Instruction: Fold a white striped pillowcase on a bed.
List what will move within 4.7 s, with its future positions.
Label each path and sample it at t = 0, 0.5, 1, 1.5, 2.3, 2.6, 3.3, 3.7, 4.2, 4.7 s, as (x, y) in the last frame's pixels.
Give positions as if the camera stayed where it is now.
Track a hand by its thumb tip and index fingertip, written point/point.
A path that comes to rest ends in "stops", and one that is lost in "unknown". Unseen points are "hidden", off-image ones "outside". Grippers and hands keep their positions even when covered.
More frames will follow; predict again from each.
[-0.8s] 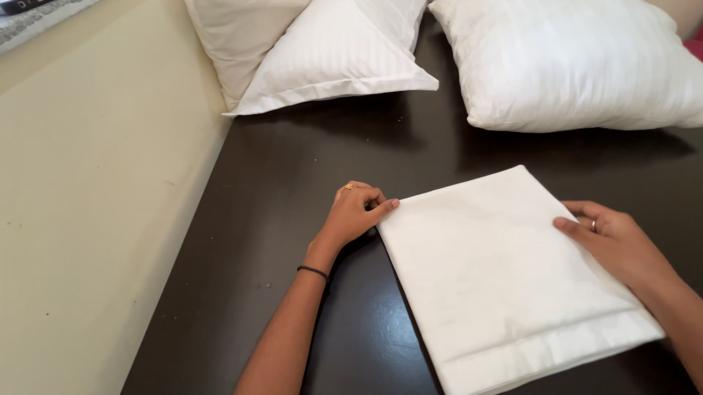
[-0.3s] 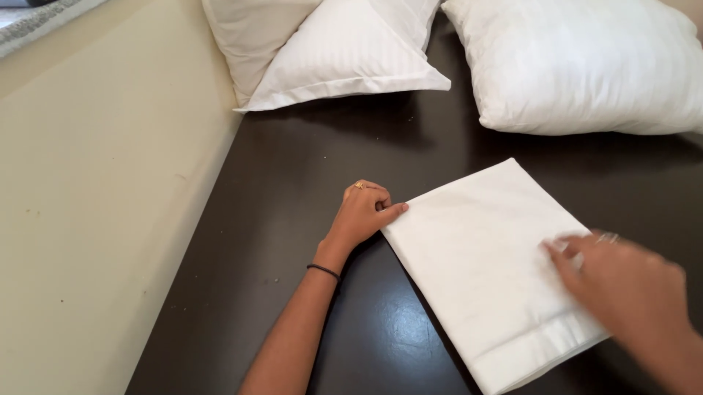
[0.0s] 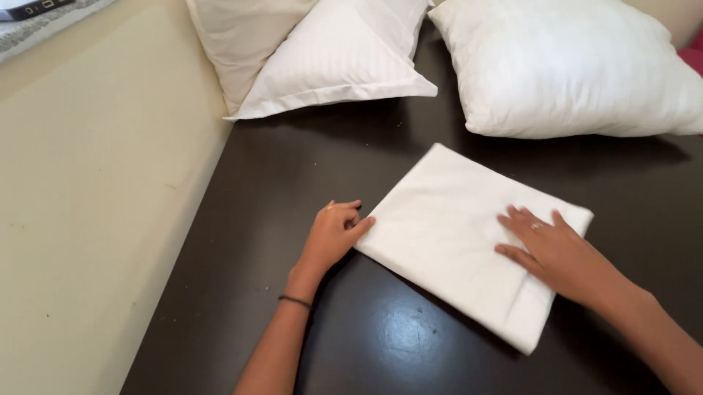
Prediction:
folded white pillowcase: (475, 239) (460, 225) (451, 219) (453, 221) (450, 228) (458, 252) (464, 286) (461, 296) (464, 308) (465, 320)
left hand: (374, 220)/(352, 233) (367, 239)/(354, 257) (364, 236)/(354, 252) (362, 237)/(349, 254) (371, 275)/(352, 288) (372, 279)/(353, 293) (375, 271)/(353, 290) (373, 266)/(349, 287) (370, 251)/(355, 270) (373, 244)/(357, 265)
right hand: (504, 251)/(506, 218) (527, 231)/(538, 214) (528, 230)/(539, 241) (537, 256)/(573, 272) (538, 265)/(566, 283) (542, 271)/(579, 287) (534, 264)/(574, 288) (528, 261)/(570, 290) (524, 249)/(562, 274) (517, 237)/(543, 268)

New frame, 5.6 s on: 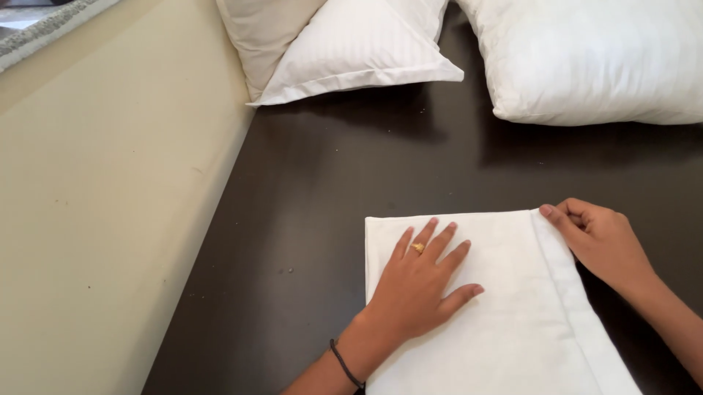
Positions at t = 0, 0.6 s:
right hand: (543, 213)/(551, 236) (510, 241)/(512, 210)

